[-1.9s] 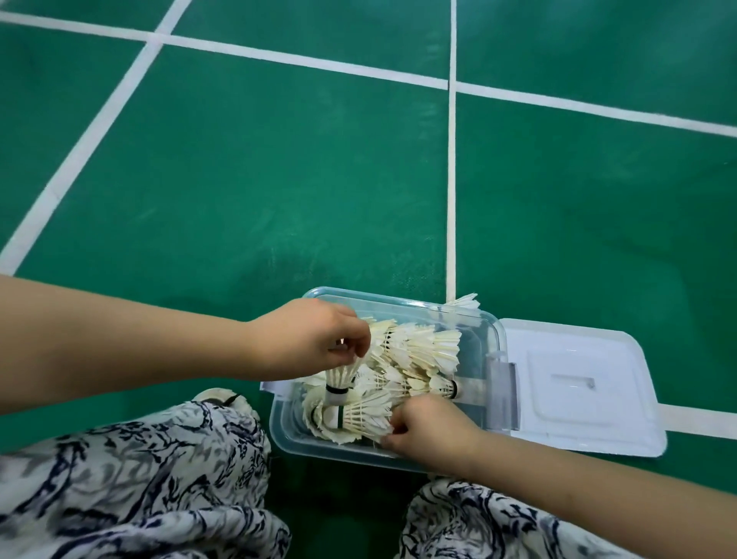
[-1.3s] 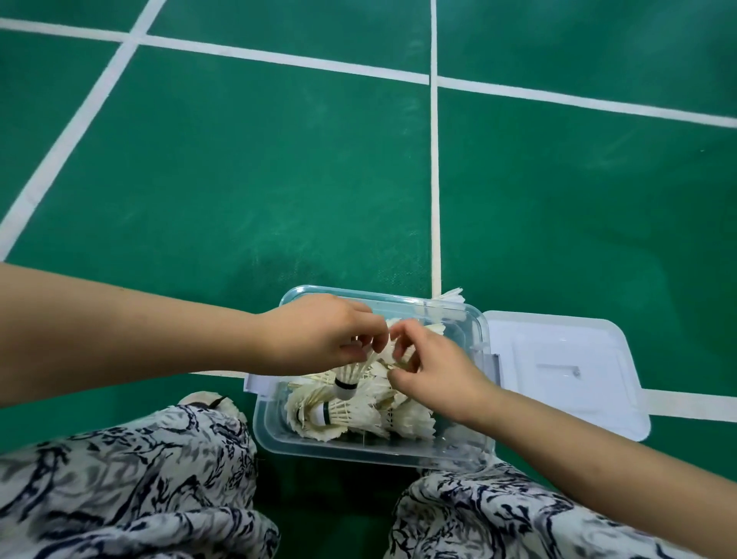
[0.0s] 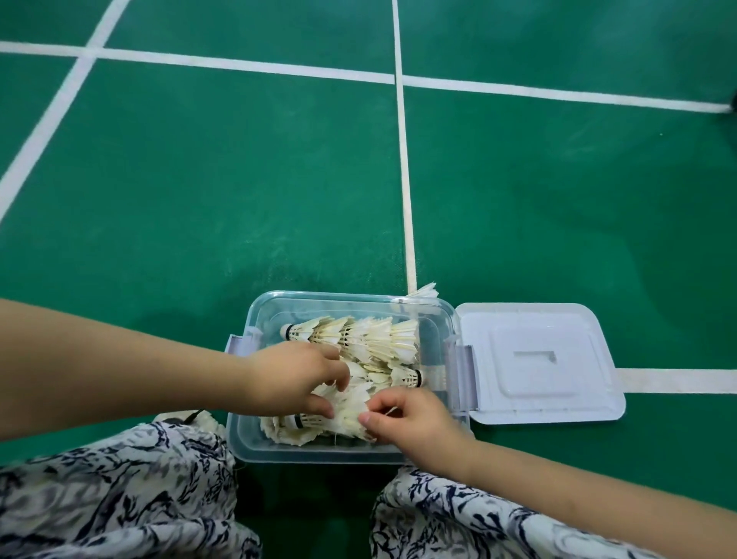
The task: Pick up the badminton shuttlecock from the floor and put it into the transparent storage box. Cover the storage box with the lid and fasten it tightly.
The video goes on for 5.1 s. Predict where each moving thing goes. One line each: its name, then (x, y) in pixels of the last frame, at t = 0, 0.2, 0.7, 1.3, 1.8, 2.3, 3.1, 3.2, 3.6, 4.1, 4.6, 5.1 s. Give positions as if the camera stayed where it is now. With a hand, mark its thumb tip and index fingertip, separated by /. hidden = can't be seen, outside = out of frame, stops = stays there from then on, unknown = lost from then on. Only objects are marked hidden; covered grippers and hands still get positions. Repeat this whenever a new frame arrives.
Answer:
white feather shuttlecock: (420, 296) (420, 296) (420, 296) (420, 296) (420, 296) (411, 297) (404, 373) (396, 394) (374, 405) (382, 411) stops
left hand: (341, 409)/(348, 382) (333, 412)/(336, 387) (329, 403)/(335, 399) (376, 368)/(387, 348) (406, 277)/(400, 274) (384, 280)/(382, 274) (360, 347)/(351, 334) (349, 376)/(343, 354) (336, 407)/(335, 391) (354, 410)/(356, 381) (495, 319)/(489, 308) (480, 304)/(474, 295)
right hand: (355, 414)/(366, 431) (337, 421)/(351, 437) (358, 438)/(366, 437) (387, 335)/(407, 355) (431, 287)/(447, 304) (423, 296)/(433, 305) (419, 355)/(429, 368) (405, 377)/(411, 388) (391, 411)/(403, 424) (392, 417)/(412, 413) (511, 324)/(528, 348) (461, 355)/(465, 365)

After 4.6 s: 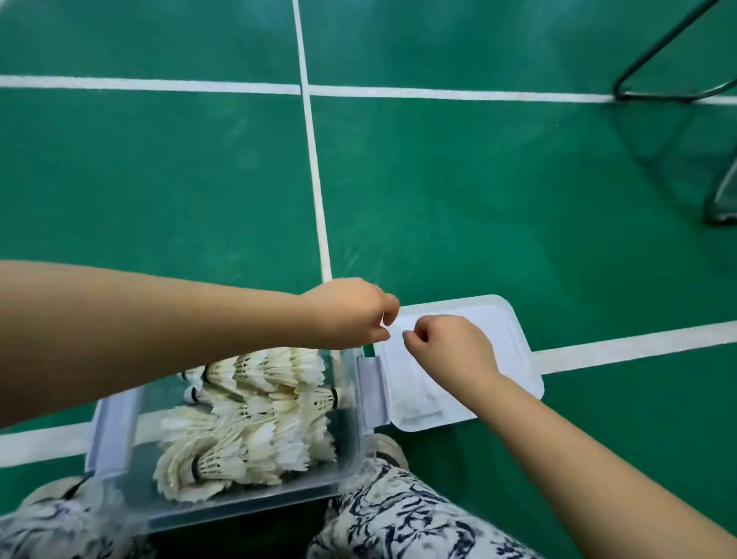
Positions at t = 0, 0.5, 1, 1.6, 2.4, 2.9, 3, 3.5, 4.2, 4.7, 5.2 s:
white lid with gray handle: (457, 362) (458, 360) (473, 340) (349, 197) (225, 348) (252, 407) (252, 406) (251, 373) (243, 314) stops
transparent storage box: (236, 426) (236, 426) (236, 426) (236, 426) (236, 426) (251, 442) (252, 441) (252, 402) (244, 332) stops
left hand: (392, 326)/(389, 315) (385, 311)/(381, 302) (385, 303)/(380, 294) (304, 255)/(286, 221) (83, 366)/(101, 375) (124, 398)/(128, 391) (123, 399)/(126, 391) (124, 373)/(129, 362) (124, 319)/(117, 304) (132, 315)/(114, 336) (125, 315)/(103, 330)
right hand: (413, 328)/(429, 350) (382, 363)/(389, 373) (401, 331)/(406, 341) (337, 173)/(358, 194) (346, 300)/(341, 334) (363, 358)/(368, 394) (363, 359)/(369, 391) (358, 326)/(365, 355) (346, 287)/(349, 300) (345, 287)/(366, 286) (345, 284)/(350, 299)

